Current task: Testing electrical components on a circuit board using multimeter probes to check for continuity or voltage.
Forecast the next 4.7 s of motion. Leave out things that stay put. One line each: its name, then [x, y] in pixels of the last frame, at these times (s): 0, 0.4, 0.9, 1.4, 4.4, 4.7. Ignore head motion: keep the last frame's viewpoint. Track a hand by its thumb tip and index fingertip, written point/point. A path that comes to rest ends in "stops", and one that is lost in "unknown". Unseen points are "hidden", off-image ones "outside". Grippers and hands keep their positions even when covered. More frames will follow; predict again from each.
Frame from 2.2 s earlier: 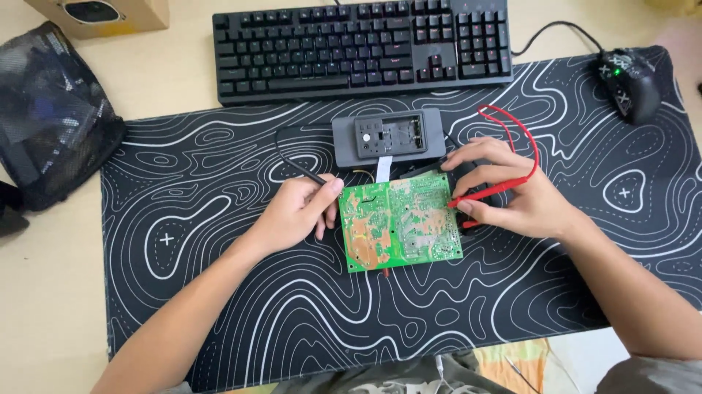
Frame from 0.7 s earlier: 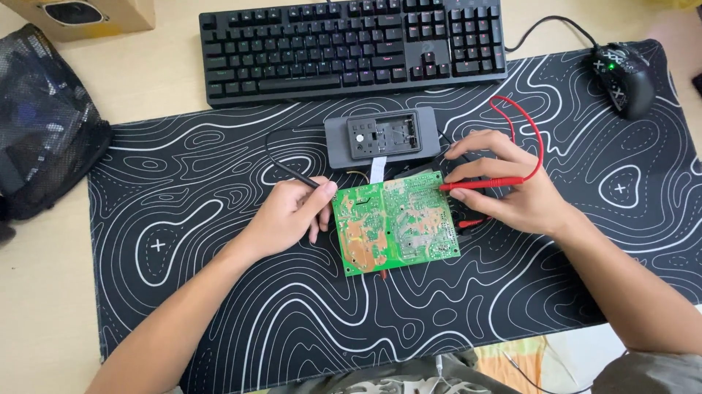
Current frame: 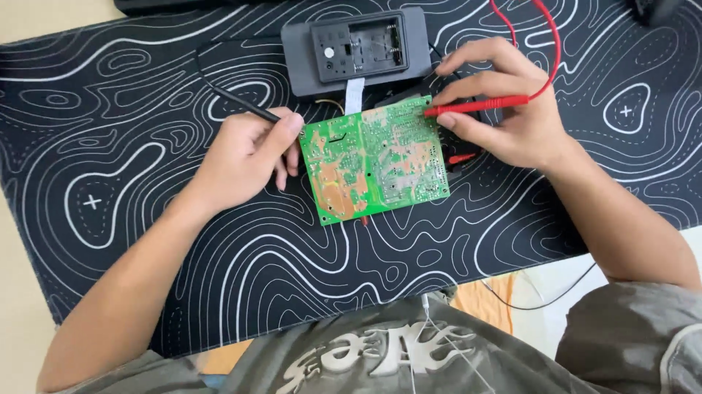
red multimeter probe: [476, 106] [474, 107] [455, 120] [463, 121] [473, 113] [466, 113]
black multimeter probe: [252, 108] [252, 109] [253, 109] [256, 109] [263, 95] [263, 95]
left hand: [299, 118]/[294, 171] [299, 121]/[294, 173] [300, 119]/[295, 172] [296, 118]/[303, 155] unknown
right hand: [439, 115]/[437, 102] [436, 113]/[435, 100] [421, 124]/[416, 110] [425, 121]/[420, 112] [434, 123]/[424, 110] [436, 121]/[424, 108]

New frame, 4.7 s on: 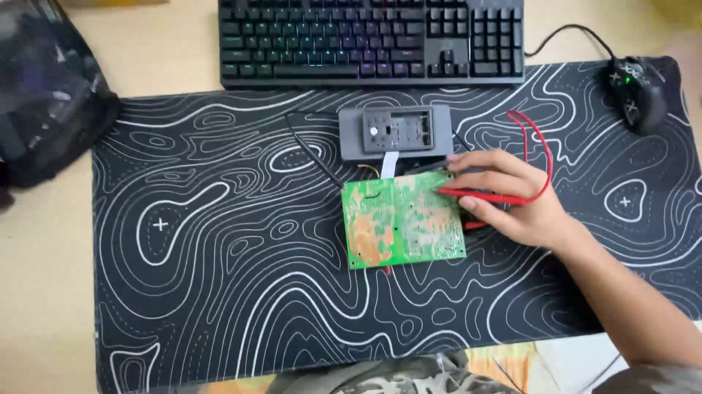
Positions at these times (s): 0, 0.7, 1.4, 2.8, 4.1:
red multimeter probe: [483, 196] [472, 202] [476, 206] [459, 232] [438, 242]
right hand: [457, 199]/[448, 188] [455, 207]/[449, 194] [453, 207]/[447, 199] [437, 228]/[436, 225] [416, 242]/[410, 238]

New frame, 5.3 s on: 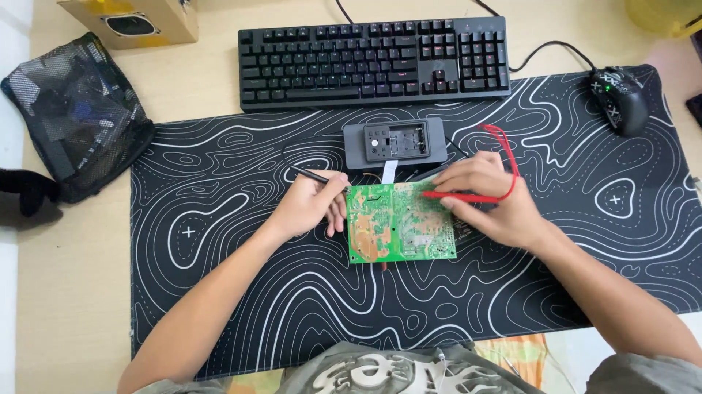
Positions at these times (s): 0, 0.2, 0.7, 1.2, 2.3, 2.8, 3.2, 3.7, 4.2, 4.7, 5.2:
red multimeter probe: [461, 197] [506, 161] [486, 173] [466, 194] [471, 200] [486, 193] [482, 192] [473, 198] [468, 198] [477, 208] [469, 219]
black multimeter probe: [315, 177] [316, 178] [322, 178] [316, 187] [317, 186] [314, 190] stops
left hand: [345, 178]/[354, 197] [349, 180]/[353, 198] [353, 179]/[357, 202] [346, 186]/[353, 206] [346, 200]/[347, 197] [344, 204]/[343, 201] [344, 199]/[347, 209] stops
right hand: [444, 194]/[438, 189] [487, 164]/[478, 159] [471, 178]/[464, 172] [450, 196]/[446, 188] [451, 200]/[449, 194] [462, 192]/[462, 187] [457, 192]/[455, 185] [451, 198]/[445, 189] [446, 195]/[441, 190] [453, 207]/[449, 203] [444, 215]/[439, 212]

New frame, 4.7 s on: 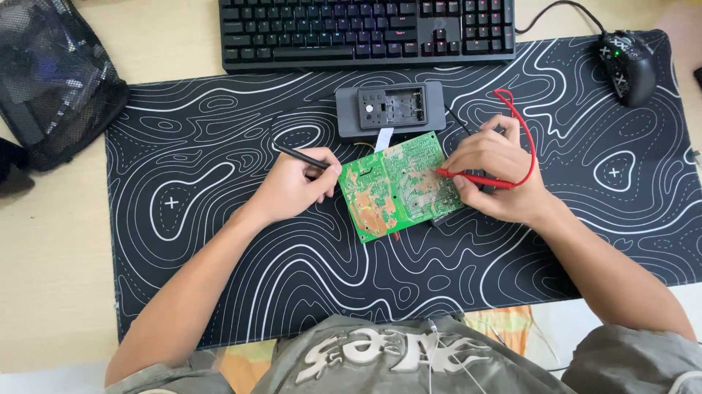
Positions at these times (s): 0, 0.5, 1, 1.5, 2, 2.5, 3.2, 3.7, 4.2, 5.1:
red multimeter probe: [475, 178] [467, 189] [456, 195] [447, 201] [447, 200] [439, 204] [437, 207] [420, 236] [419, 233] [427, 232]
black multimeter probe: [306, 160] [307, 160] [305, 154] [306, 146] [308, 145] [305, 142] [314, 143] stops
left hand: [335, 170]/[341, 181] [335, 168]/[342, 182] [333, 157]/[339, 184] [331, 149]/[341, 178] [333, 146]/[339, 184] [334, 147]/[337, 197] [345, 157]/[337, 187] [338, 155]/[335, 186] stops
right hand: [450, 177]/[446, 172] [441, 185]/[436, 182] [431, 193]/[425, 190] [423, 203]/[416, 198] [422, 202]/[417, 197] [419, 210]/[412, 201] [425, 214]/[413, 203] [408, 239]/[394, 226] stops

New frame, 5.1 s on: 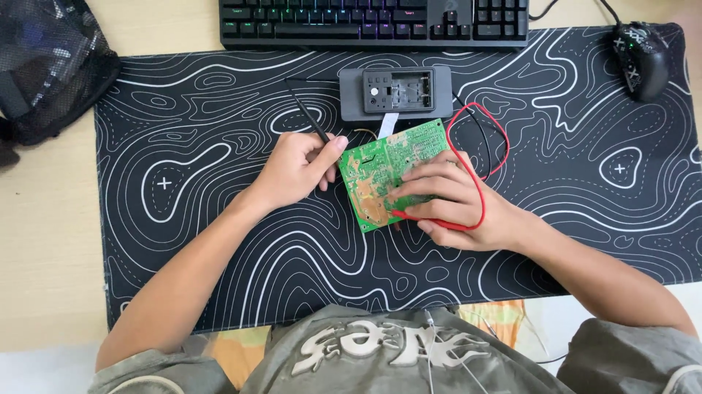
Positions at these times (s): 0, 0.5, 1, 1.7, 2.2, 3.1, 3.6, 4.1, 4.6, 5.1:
red multimeter probe: [430, 221] [431, 221] [423, 222] [430, 216] [431, 189] [428, 192] [428, 196] [428, 190] [457, 152] [478, 135]
right hand: [413, 223]/[401, 214] [414, 222]/[405, 215] [407, 219]/[405, 216] [411, 215]/[411, 213] [415, 187]/[411, 181] [410, 190]/[405, 183] [411, 193]/[407, 184] [415, 190]/[405, 180] [448, 147]/[436, 151] [471, 127]/[457, 133]

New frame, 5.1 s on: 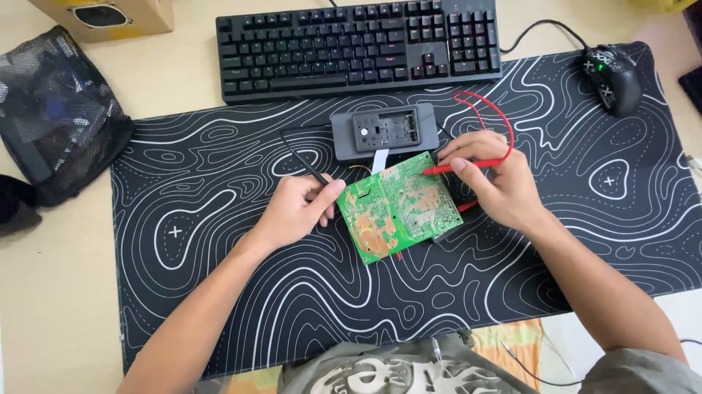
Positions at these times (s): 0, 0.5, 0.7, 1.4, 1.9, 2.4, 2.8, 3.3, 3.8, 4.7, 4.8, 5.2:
red multimeter probe: [463, 166] [469, 162] [464, 177] [456, 191] [472, 166] [473, 179] [475, 183] [473, 186] [471, 174] stops
right hand: [455, 159]/[444, 165] [461, 154]/[452, 159] [450, 171]/[442, 166] [435, 185]/[427, 179] [460, 154]/[442, 162] [457, 168]/[447, 172] [460, 173]/[448, 178] [457, 177]/[444, 182] [459, 161]/[441, 174] [462, 156]/[443, 174] [462, 157]/[443, 174] [454, 159]/[438, 174]

